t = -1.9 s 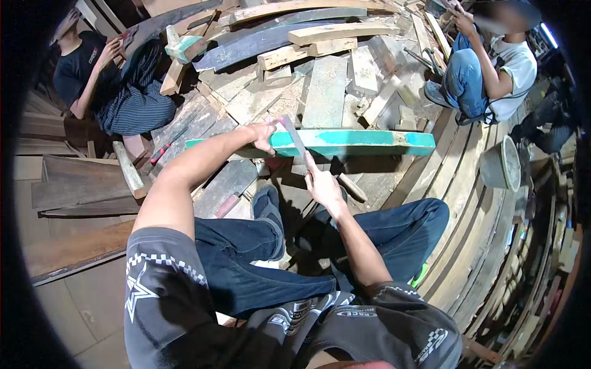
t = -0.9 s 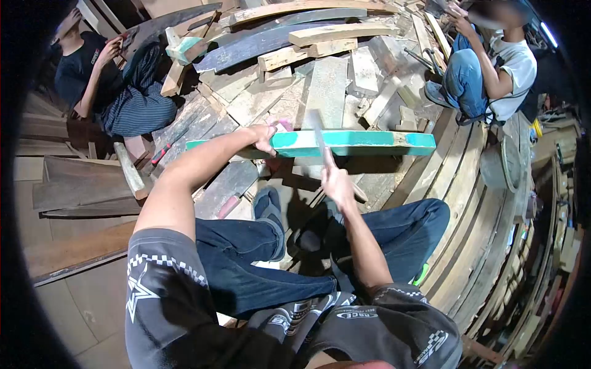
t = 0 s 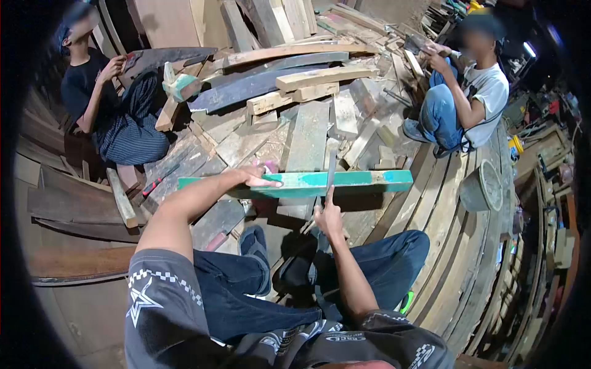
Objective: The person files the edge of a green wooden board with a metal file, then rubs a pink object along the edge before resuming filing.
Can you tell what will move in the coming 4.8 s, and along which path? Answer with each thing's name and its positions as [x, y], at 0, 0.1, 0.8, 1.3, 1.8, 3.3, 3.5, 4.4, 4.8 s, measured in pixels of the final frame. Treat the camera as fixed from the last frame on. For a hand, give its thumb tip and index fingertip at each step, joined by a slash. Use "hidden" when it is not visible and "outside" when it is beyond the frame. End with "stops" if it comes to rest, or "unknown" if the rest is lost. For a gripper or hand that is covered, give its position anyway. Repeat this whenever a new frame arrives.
left hand: [277, 186]/[263, 173] [284, 183]/[265, 171] [283, 182]/[269, 173] [286, 183]/[271, 173] [291, 182]/[275, 170] [272, 201]/[267, 182] [272, 201]/[267, 178] [271, 200]/[269, 175] [269, 197]/[268, 179]

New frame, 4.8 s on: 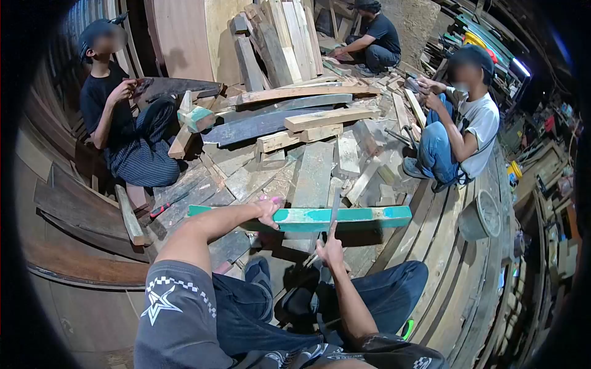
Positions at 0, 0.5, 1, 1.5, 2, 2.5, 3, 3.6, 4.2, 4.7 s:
left hand: [276, 230]/[275, 213] [274, 235]/[276, 223] [273, 243]/[274, 227] [274, 244]/[266, 228] stops
right hand: [318, 242]/[340, 221] [321, 240]/[340, 219] [319, 239]/[336, 220] [317, 241]/[335, 219] [316, 241]/[335, 220] [316, 241]/[335, 219] [317, 241]/[335, 219] [318, 242]/[335, 219] [319, 241]/[334, 219] [338, 226]/[336, 226]

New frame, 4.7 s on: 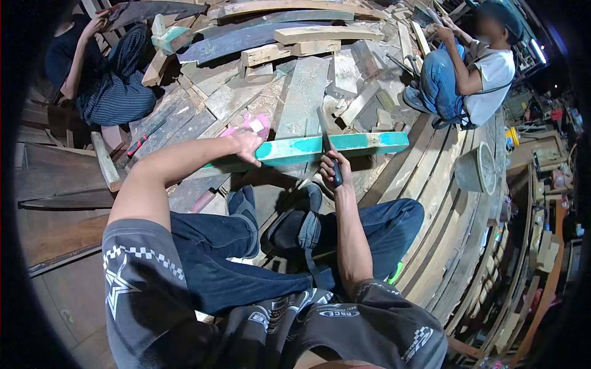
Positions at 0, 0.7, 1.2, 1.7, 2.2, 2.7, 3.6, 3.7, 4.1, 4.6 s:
metal file with red and black handle: [327, 146] [318, 146] [314, 153] [313, 151] [312, 149] [312, 148] [311, 148] [312, 148] [311, 149] [304, 168]
left hand: [257, 167]/[250, 151] [256, 167]/[252, 151] [257, 168]/[251, 150] [257, 167]/[252, 149] [257, 168]/[253, 150] [258, 168]/[250, 149] [272, 161]/[256, 146] [278, 149]/[263, 142] [281, 150]/[265, 137] [273, 170]/[268, 139]
right hand: [332, 150]/[331, 150] [328, 148]/[321, 158] [323, 156]/[316, 163] [314, 155]/[317, 170] [313, 153]/[314, 165] [314, 154]/[314, 172] [313, 153]/[313, 172] [313, 153]/[314, 170] [313, 153]/[313, 172] [304, 179]/[304, 191]

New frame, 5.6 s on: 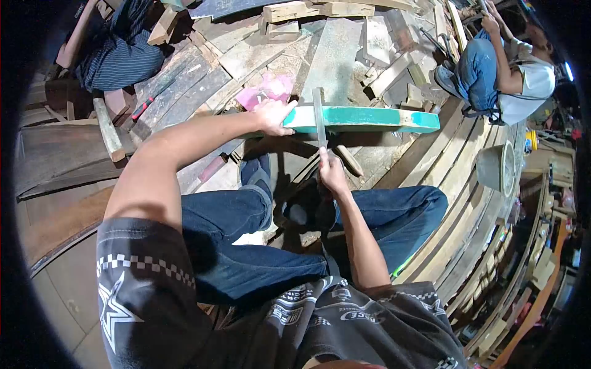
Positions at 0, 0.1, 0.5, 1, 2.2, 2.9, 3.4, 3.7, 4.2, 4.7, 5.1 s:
metal file with red and black handle: [322, 138] [321, 130] [321, 140] [316, 140] [332, 122] [326, 135] [325, 134] [326, 142] [329, 143] [326, 144] [325, 134]
right hand: [322, 147]/[320, 163] [321, 136]/[319, 155] [320, 149]/[318, 168] [314, 147]/[312, 162] [333, 122]/[327, 144] [325, 141]/[321, 159] [323, 142]/[322, 162] [324, 150]/[321, 167] [327, 152]/[323, 171] [324, 152]/[322, 171] [324, 138]/[322, 159]

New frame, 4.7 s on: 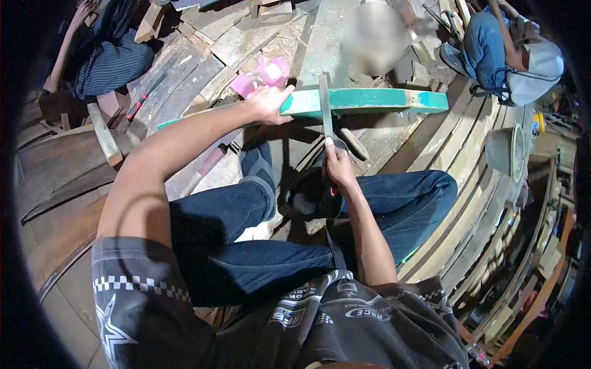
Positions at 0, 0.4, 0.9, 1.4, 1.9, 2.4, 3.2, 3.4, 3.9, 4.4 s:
metal file with red and black handle: [328, 129] [326, 119] [326, 120] [327, 120] [326, 117] [325, 116] [330, 115] [332, 120] [334, 112] [335, 120]
right hand: [326, 138]/[325, 158] [325, 123]/[324, 145] [324, 129]/[322, 147] [326, 127]/[324, 149] [326, 123]/[324, 144] [324, 124]/[321, 146] [330, 120]/[327, 142] [331, 125]/[327, 147] [333, 115]/[328, 139] [334, 126]/[333, 147]

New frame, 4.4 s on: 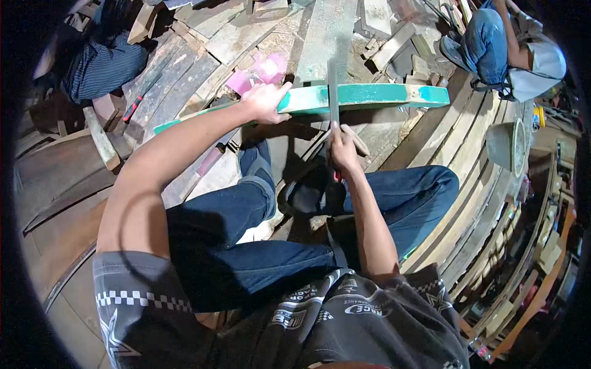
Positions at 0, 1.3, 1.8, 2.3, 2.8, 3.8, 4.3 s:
metal file with red and black handle: [334, 117] [339, 96] [337, 101] [334, 109] [334, 107] [331, 102] [338, 120]
right hand: [333, 123]/[332, 145] [339, 100]/[334, 126] [336, 106]/[331, 131] [333, 115]/[329, 136] [334, 109]/[331, 135] [331, 106]/[325, 127] [335, 152]/[349, 121]

